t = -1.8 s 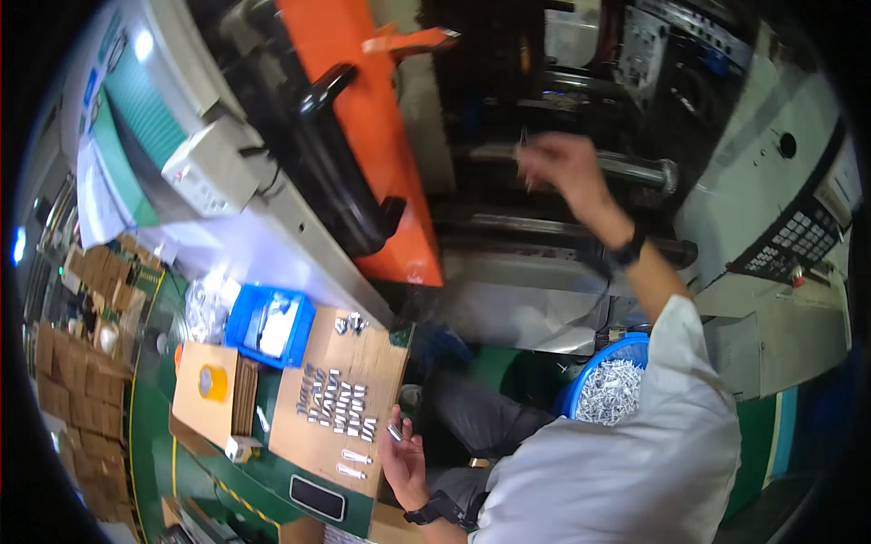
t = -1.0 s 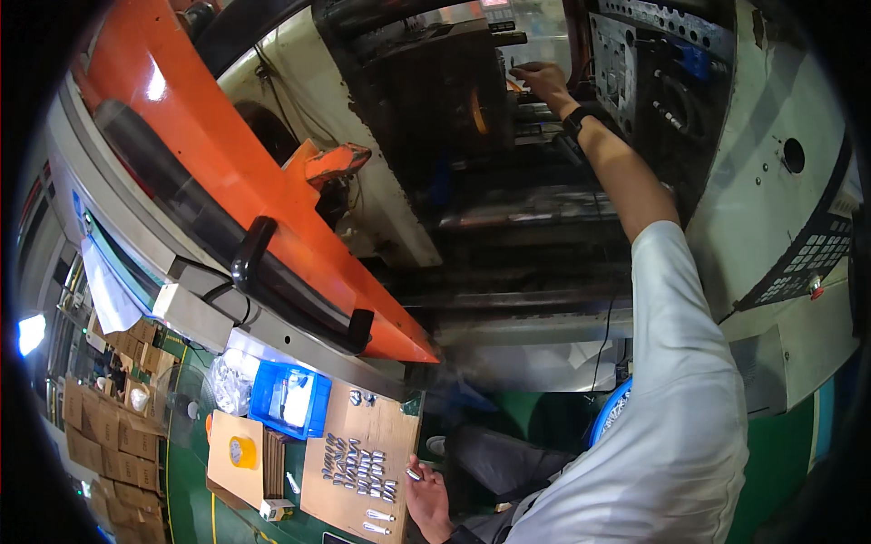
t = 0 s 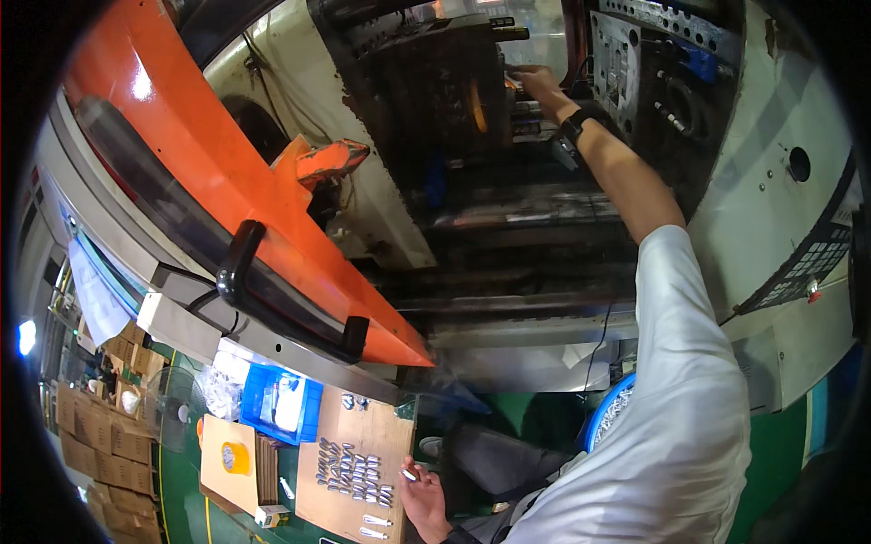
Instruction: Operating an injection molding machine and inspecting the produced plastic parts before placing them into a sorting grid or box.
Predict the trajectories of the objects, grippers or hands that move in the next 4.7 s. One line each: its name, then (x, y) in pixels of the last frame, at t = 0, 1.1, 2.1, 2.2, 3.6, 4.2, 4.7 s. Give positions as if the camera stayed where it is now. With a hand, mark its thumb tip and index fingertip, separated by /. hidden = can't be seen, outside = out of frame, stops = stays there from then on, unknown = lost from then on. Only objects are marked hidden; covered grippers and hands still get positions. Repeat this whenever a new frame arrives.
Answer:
small metal insert: (408, 475) (410, 358) (527, 64) (527, 62) (501, 58) stops
left hand: (398, 474)/(404, 464) (412, 371)/(394, 349) (285, 286)/(217, 293) (283, 288)/(218, 293) (278, 292)/(208, 308) (287, 285)/(209, 309) (287, 288)/(211, 310)
right hand: (509, 71)/(502, 67) (456, 381)/(432, 353) (524, 68)/(521, 72) (524, 67)/(522, 70) (502, 59)/(504, 62) (507, 77)/(496, 69) (519, 76)/(496, 63)

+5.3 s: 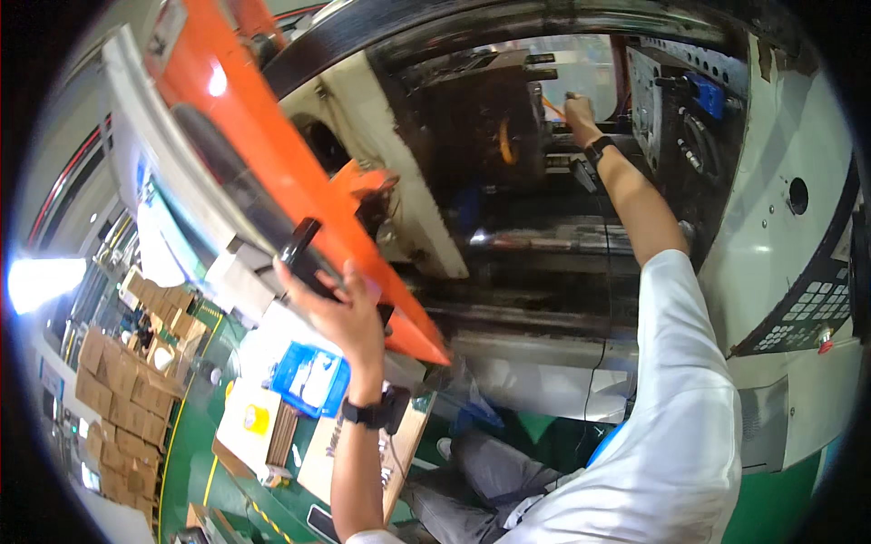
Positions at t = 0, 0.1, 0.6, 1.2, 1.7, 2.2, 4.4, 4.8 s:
orange sliding safety door: (279, 184) (294, 183) (347, 286) (396, 375) stops
white molded plastic handle piece: hidden hidden (356, 513) (356, 513) (345, 513) hidden (374, 509) (359, 520)
white molded plastic handle piece: hidden hidden (364, 502) (364, 502) (372, 503) (359, 488) (382, 506) (368, 517)
left hand: (350, 266)/(279, 261) (360, 266)/(287, 259) (473, 421)/(468, 393) (361, 520)/(363, 528) (374, 513)/(371, 508) (376, 506)/(368, 500) (380, 505)/(387, 497) (368, 518)/(371, 511)
right hand: (567, 101)/(562, 95) (569, 99)/(563, 93) (631, 281)/(608, 266) (380, 490)/(372, 488) (379, 495)/(373, 495) (372, 476)/(362, 478) (402, 503)/(399, 507) (376, 486)/(377, 489)

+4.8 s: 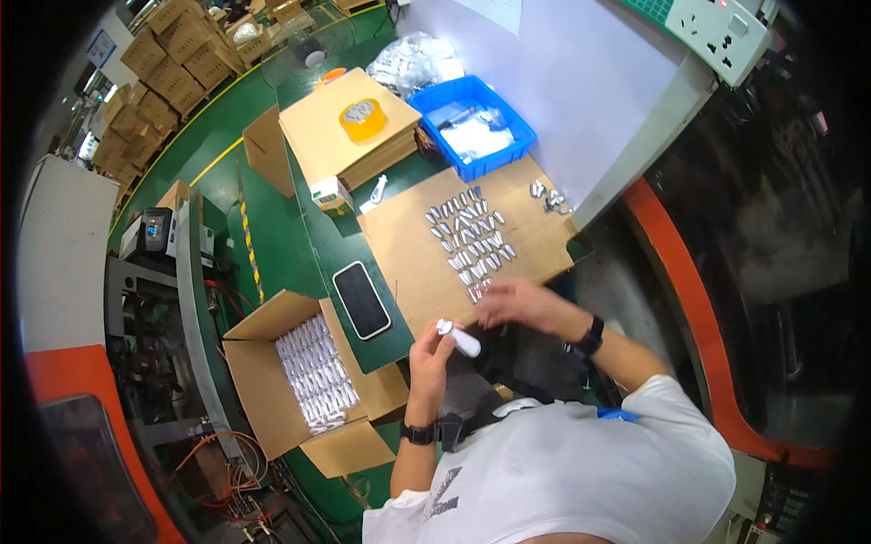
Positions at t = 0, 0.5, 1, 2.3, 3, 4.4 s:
white molded plastic handle piece: (459, 340) (404, 377) (393, 344) (491, 349) (458, 361) (466, 379)
white molded plastic handle piece: (461, 337) (407, 375) (396, 341) (494, 347) (460, 358) (470, 377)
small clear plastic bag: hidden hidden (484, 147) (480, 318) (494, 350) (478, 371)
left hand: (452, 336)/(458, 327) (393, 374)/(395, 364) (385, 340)/(386, 331) (488, 341)/(492, 331) (454, 357)/(456, 348) (474, 381)/(463, 369)
right hand: (489, 302)/(477, 302) (485, 152)/(493, 144) (490, 152)/(491, 148) (504, 338)/(500, 328) (504, 345)/(507, 354) (485, 378)/(488, 373)

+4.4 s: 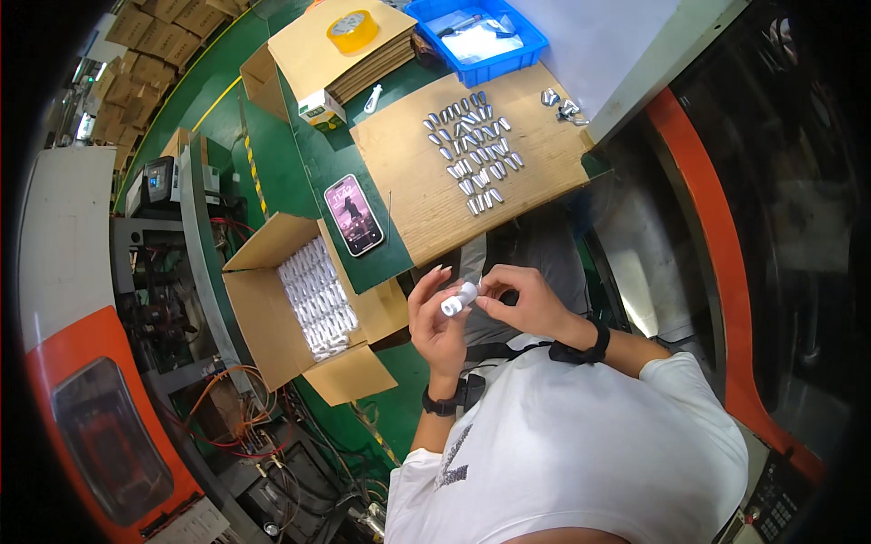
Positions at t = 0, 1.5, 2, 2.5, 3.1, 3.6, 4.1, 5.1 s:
white molded plastic handle piece: (457, 301) (390, 357) (343, 339) hidden hidden hidden hidden hidden
white molded plastic handle piece: (461, 298) (392, 355) (345, 337) hidden hidden hidden hidden hidden
small clear plastic bag: (472, 291) (394, 355) (345, 338) hidden hidden hidden hidden hidden
left hand: (467, 303)/(455, 289) (398, 363)/(384, 351) (349, 339)/(340, 333) (370, 333)/(364, 326) (365, 327)/(362, 328) (270, 438)/(259, 425) outside outside
right hand: (481, 300)/(485, 295) (397, 345)/(398, 353) (419, 320)/(418, 326) (504, 316)/(499, 322) (522, 312)/(517, 318) (523, 300)/(531, 297) (520, 282)/(528, 296) (515, 282)/(522, 294)

